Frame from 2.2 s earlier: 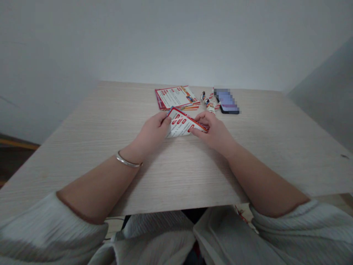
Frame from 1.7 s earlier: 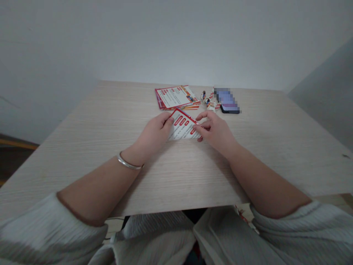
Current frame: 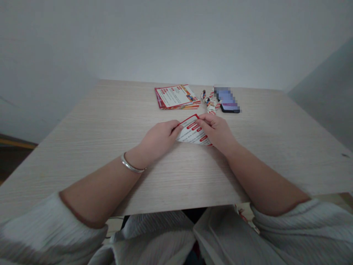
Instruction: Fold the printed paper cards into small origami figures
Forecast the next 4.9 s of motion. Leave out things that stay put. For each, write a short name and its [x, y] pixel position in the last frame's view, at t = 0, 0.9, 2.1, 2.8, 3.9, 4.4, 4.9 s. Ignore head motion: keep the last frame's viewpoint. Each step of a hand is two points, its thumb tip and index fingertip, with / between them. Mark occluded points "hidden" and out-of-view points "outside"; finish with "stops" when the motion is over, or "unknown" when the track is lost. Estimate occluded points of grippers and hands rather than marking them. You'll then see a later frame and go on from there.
red-bordered printed paper square: [193, 132] [194, 134] [191, 138] [183, 128] [186, 135] [192, 126] [191, 125]
left hand: [182, 126]/[180, 136] [183, 128]/[182, 136] [183, 129]/[179, 137] [175, 121]/[175, 127] [178, 127]/[177, 122] [187, 139]/[191, 133] [192, 151]/[195, 133]
right hand: [195, 121]/[193, 126] [196, 119]/[193, 124] [189, 123]/[190, 130] [193, 124]/[194, 127] [191, 129]/[194, 133] [198, 124]/[198, 128] [197, 123]/[199, 126]

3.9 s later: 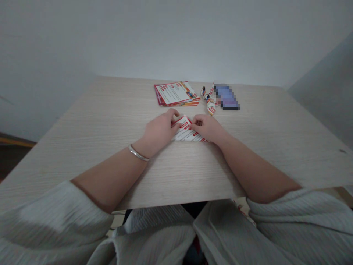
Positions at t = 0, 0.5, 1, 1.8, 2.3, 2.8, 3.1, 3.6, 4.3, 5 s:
red-bordered printed paper square: [186, 131] [192, 123] [191, 121] [192, 123] [192, 124] [193, 125] [193, 125] [191, 119] [190, 121] [187, 121]
left hand: [178, 123]/[177, 119] [188, 135]/[191, 129] [193, 146]/[195, 129] [193, 151]/[195, 131] [192, 150]/[196, 132] [191, 149]/[197, 132] [191, 149]/[197, 133] [190, 141]/[193, 128] unknown
right hand: [191, 125]/[194, 130] [198, 120]/[198, 124] [197, 119]/[199, 122] [197, 124]/[202, 120] [202, 131]/[208, 129] [216, 133]/[223, 135] [219, 129]/[221, 131] [200, 122]/[200, 122] [203, 122]/[202, 123] [193, 130]/[191, 128]

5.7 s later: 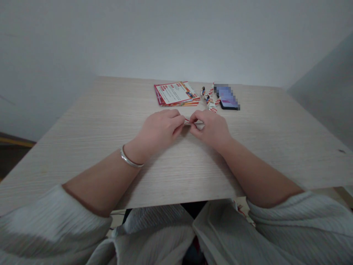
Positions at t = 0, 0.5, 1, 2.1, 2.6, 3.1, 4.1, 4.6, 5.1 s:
left hand: [182, 124]/[179, 128] [171, 118]/[169, 120] [164, 113]/[163, 116] [175, 126]/[175, 126] [159, 116]/[161, 117] [164, 111]/[164, 114] [179, 122]/[184, 115] [188, 134]/[190, 126] [180, 127]/[179, 95]
right hand: [192, 125]/[190, 125] [205, 121]/[203, 119] [210, 119]/[208, 117] [191, 128]/[189, 129] [203, 125]/[200, 126] [202, 126]/[199, 127] [194, 125]/[191, 113] [189, 133]/[186, 113] [192, 129]/[187, 114]

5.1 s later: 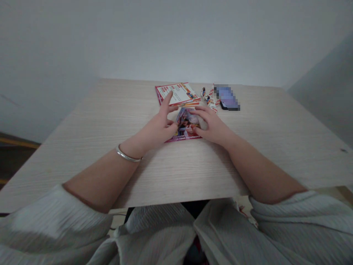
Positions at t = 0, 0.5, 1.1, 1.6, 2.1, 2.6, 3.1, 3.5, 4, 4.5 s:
red-bordered printed paper square: [186, 125] [179, 124] [183, 127] [185, 121] [186, 122] [183, 122] [177, 128] [178, 125] [181, 125] [185, 125]
right hand: [192, 128]/[186, 114] [188, 140]/[183, 135] [196, 132]/[184, 130] [195, 129]/[194, 132] [196, 124]/[198, 129] [202, 129]/[199, 127] [192, 135]/[191, 133] [189, 130]/[185, 131] [192, 122]/[194, 124] [190, 123]/[191, 118]

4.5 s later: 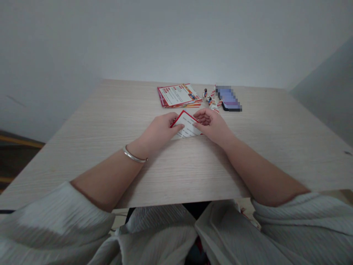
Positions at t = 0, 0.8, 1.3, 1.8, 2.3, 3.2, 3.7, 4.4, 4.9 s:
red-bordered printed paper square: [186, 126] [188, 128] [190, 130] [193, 130] [193, 129] [188, 128] [189, 129] [183, 134] [187, 134]
left hand: [183, 125]/[181, 126] [185, 119]/[182, 128] [187, 121]/[185, 130] [189, 125]/[185, 132] [189, 126]/[188, 131] [181, 125]/[178, 131] [181, 125]/[182, 123] [181, 120]/[181, 123] [181, 122]/[182, 119]
right hand: [192, 124]/[193, 119] [188, 119]/[189, 120] [188, 118]/[189, 120] [189, 116]/[193, 120] [193, 116]/[196, 118] [193, 122]/[194, 125] [193, 124]/[193, 126] [188, 126]/[189, 128] [192, 125]/[191, 128]

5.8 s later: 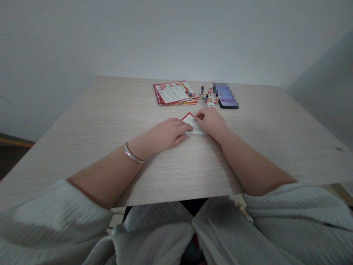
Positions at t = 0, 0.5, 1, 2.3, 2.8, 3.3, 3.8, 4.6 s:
red-bordered printed paper square: [192, 125] [190, 124] [192, 125] [188, 119] stops
left hand: [187, 137]/[191, 132] [184, 136]/[190, 135] [183, 139]/[191, 134] [186, 137]/[192, 129] [179, 132]/[176, 135] [166, 133]/[161, 134] [177, 130]/[179, 124] [183, 120]/[180, 124]
right hand: [195, 118]/[195, 121] [192, 132]/[195, 130] [199, 135]/[204, 133] [197, 122]/[197, 122] [198, 122]/[198, 121] [199, 122]/[200, 122] [197, 124]/[196, 123] [188, 121]/[186, 122]

